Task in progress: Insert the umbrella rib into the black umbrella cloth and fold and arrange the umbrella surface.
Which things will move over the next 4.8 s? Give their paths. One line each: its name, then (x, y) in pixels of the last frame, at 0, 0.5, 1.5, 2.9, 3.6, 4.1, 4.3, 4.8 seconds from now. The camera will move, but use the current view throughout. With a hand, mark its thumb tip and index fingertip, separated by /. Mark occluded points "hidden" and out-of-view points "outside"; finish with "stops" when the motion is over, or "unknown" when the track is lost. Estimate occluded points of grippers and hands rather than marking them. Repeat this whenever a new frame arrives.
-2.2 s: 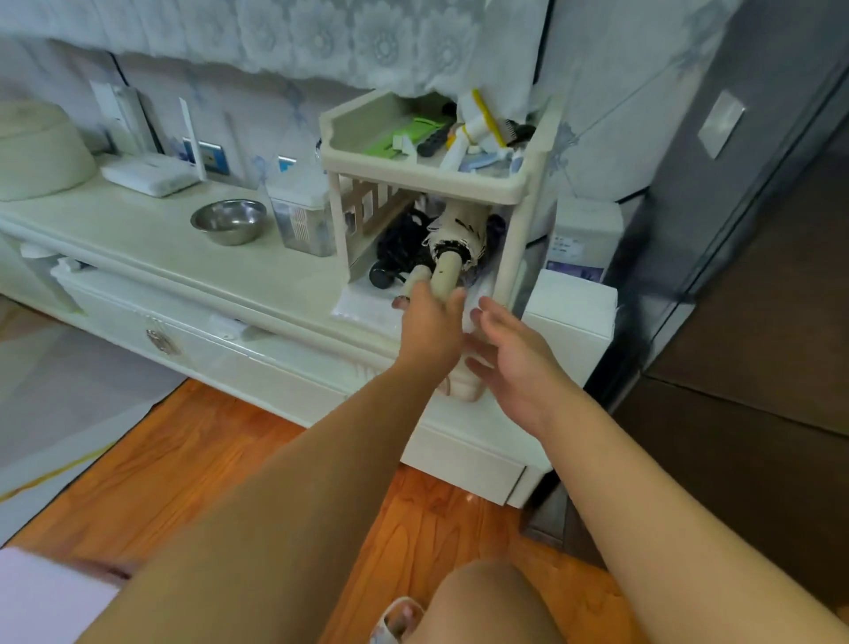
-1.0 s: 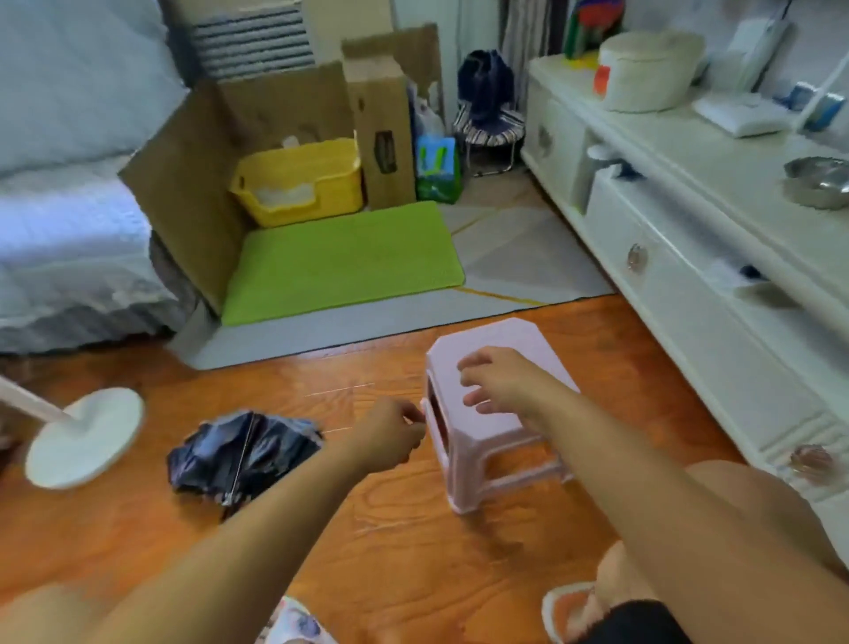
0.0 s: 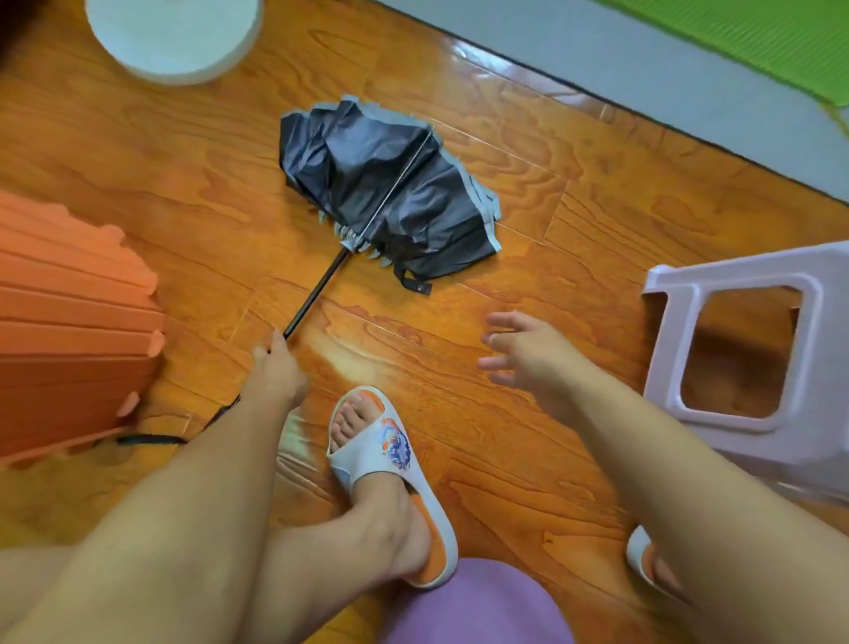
black folding umbrella: (379, 202) (480, 176) outside outside outside outside outside outside
left hand: (292, 371)/(273, 333) (295, 243)/(308, 225) outside outside outside outside outside outside
right hand: (491, 341)/(484, 321) (584, 332)/(573, 312) unknown

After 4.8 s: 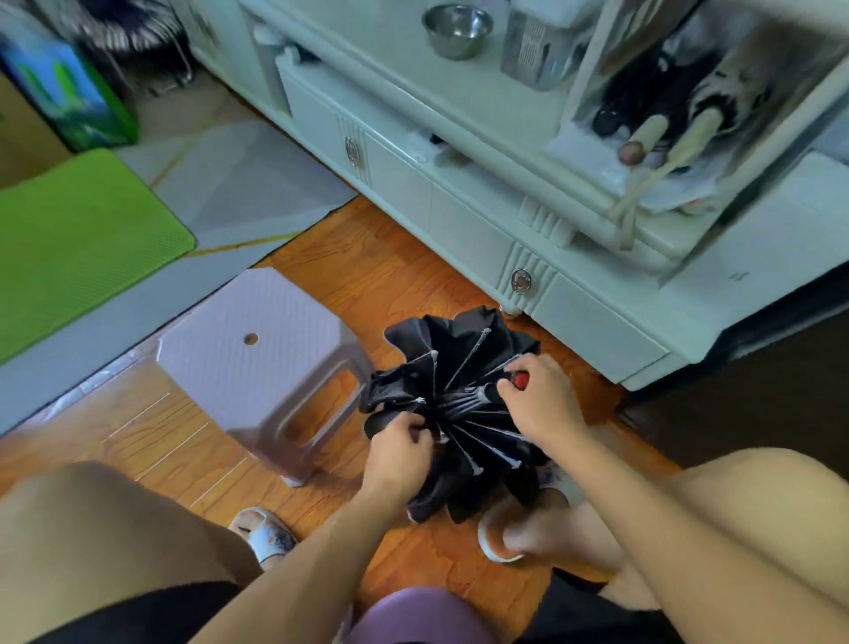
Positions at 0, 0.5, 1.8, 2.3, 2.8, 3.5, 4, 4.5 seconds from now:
black folding umbrella: (454, 405) (337, 335) (165, 238) (133, 267) (141, 252) (196, 260) (190, 255) (198, 238)
left hand: (421, 428)/(423, 420) (258, 297)/(343, 336) (173, 261)/(109, 200) outside outside (76, 354)/(79, 374) (152, 327)/(76, 260) (51, 312)/(26, 288)
right hand: (502, 375)/(504, 368) (490, 369)/(496, 353) (122, 187)/(64, 156) (119, 190)/(103, 168) (132, 181)/(115, 155) (155, 148)/(153, 134) (167, 143)/(167, 131) (190, 132)/(185, 128)

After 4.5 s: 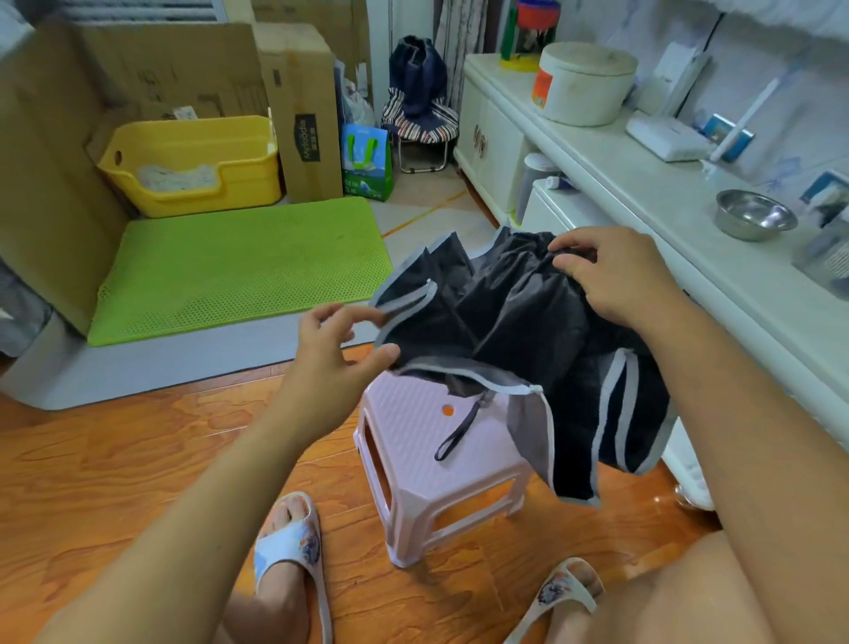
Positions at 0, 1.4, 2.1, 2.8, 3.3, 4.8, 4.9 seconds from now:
black folding umbrella: (524, 339) (447, 320) (455, 406) (458, 425) (456, 427) (462, 421) (461, 421)
left hand: (397, 351)/(392, 327) (439, 200)/(433, 190) (469, 287)/(455, 285) (440, 292)/(433, 260) (462, 333)/(498, 295) (500, 356)/(492, 361) (500, 357)/(494, 362)
right hand: (555, 255)/(546, 248) (647, 268)/(632, 255) (515, 448)/(493, 385) (564, 448)/(565, 455) (533, 435)/(550, 406) (552, 420)/(559, 428) (566, 407)/(568, 418)

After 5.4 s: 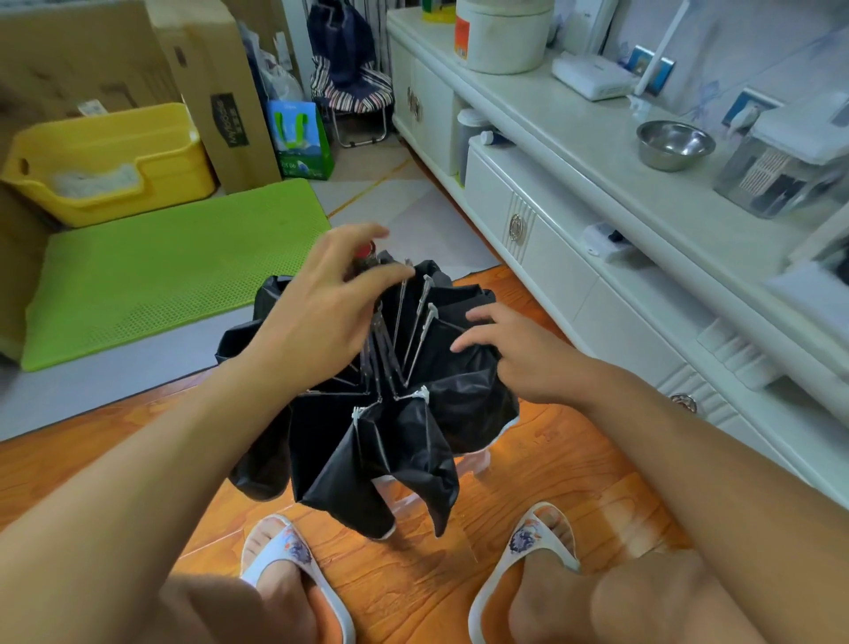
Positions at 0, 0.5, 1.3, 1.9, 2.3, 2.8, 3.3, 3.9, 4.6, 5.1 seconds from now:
black folding umbrella: (378, 392) (368, 392) (369, 397) (375, 382) (306, 354) (202, 59) (393, 257) (396, 394) (385, 386) (390, 388)
left hand: (363, 293)/(398, 267) (409, 365)/(407, 332) (377, 360)/(381, 368) (371, 353)/(393, 338) (247, 261)/(265, 253) unknown
right hand: (513, 357)/(450, 347) (498, 350)/(457, 345) (474, 344)/(457, 322) (470, 277)/(461, 289) (434, 217)/(429, 219) outside outside (423, 325)/(423, 342) (428, 281)/(418, 276) (441, 301)/(439, 296)

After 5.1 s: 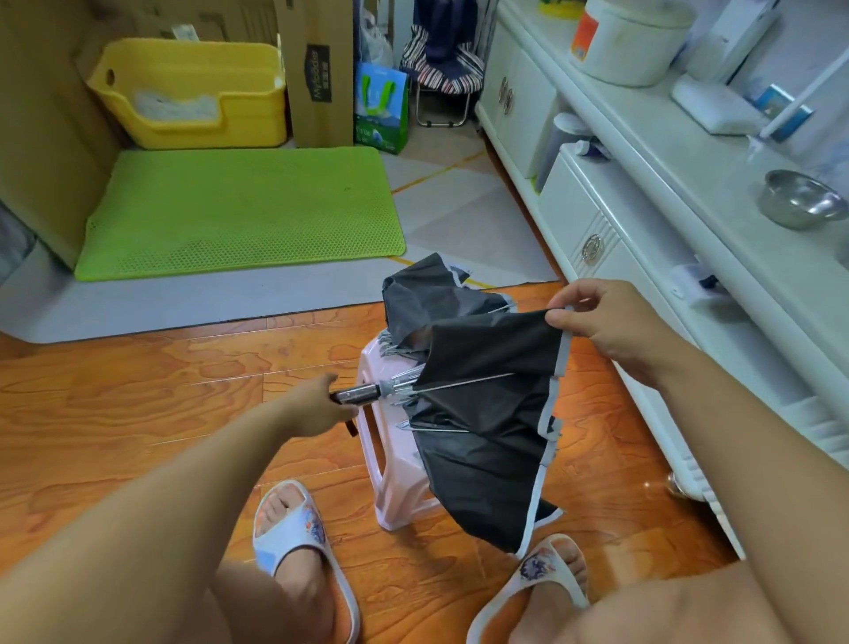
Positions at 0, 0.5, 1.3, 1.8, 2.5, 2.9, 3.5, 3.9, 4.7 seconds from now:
black folding umbrella: (464, 392) (432, 369) (454, 376) (449, 384) (453, 381) (442, 379) (439, 379) (445, 377) (438, 379)
left hand: (355, 409)/(342, 387) (383, 239)/(370, 225) (453, 260)/(467, 218) (445, 273)/(477, 283) (461, 311)/(486, 313) (414, 288)/(442, 282) (415, 285)/(444, 281) (412, 285)/(444, 278) (410, 287)/(438, 283)
right hand: (546, 317)/(547, 311) (594, 352)/(593, 346) (537, 428)/(521, 357) (531, 406)/(535, 423) (558, 378)/(515, 374) (569, 381)/(561, 373) (561, 407)/(574, 435) (576, 361)/(578, 360) (544, 419)/(544, 416)

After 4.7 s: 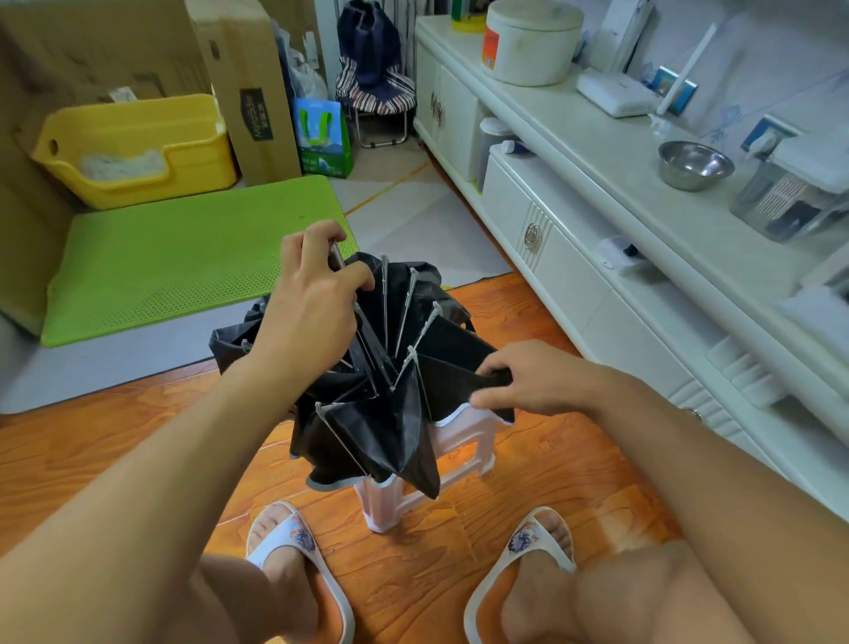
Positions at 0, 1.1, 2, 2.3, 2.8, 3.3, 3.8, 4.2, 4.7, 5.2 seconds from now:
black folding umbrella: (371, 372) (391, 276) (378, 375) (375, 376) (373, 376) (389, 371) (377, 369) (390, 371) (401, 367) (473, 221)
left hand: (332, 295)/(356, 287) (293, 193)/(286, 183) (399, 306)/(417, 305) (442, 355)/(444, 347) (426, 358)/(420, 355) (349, 261)/(369, 246) (325, 262)/(353, 265) (365, 287)/(384, 291) (351, 239)/(349, 232) (320, 150)/(303, 152)
right hand: (471, 391)/(476, 390) (497, 268)/(490, 249) (475, 349)/(455, 347) (476, 346)/(443, 349) (477, 327)/(449, 345) (531, 321)/(494, 326) (491, 338)/(426, 347) (470, 344)/(434, 347) (471, 337)/(463, 337) (524, 240)/(539, 156)

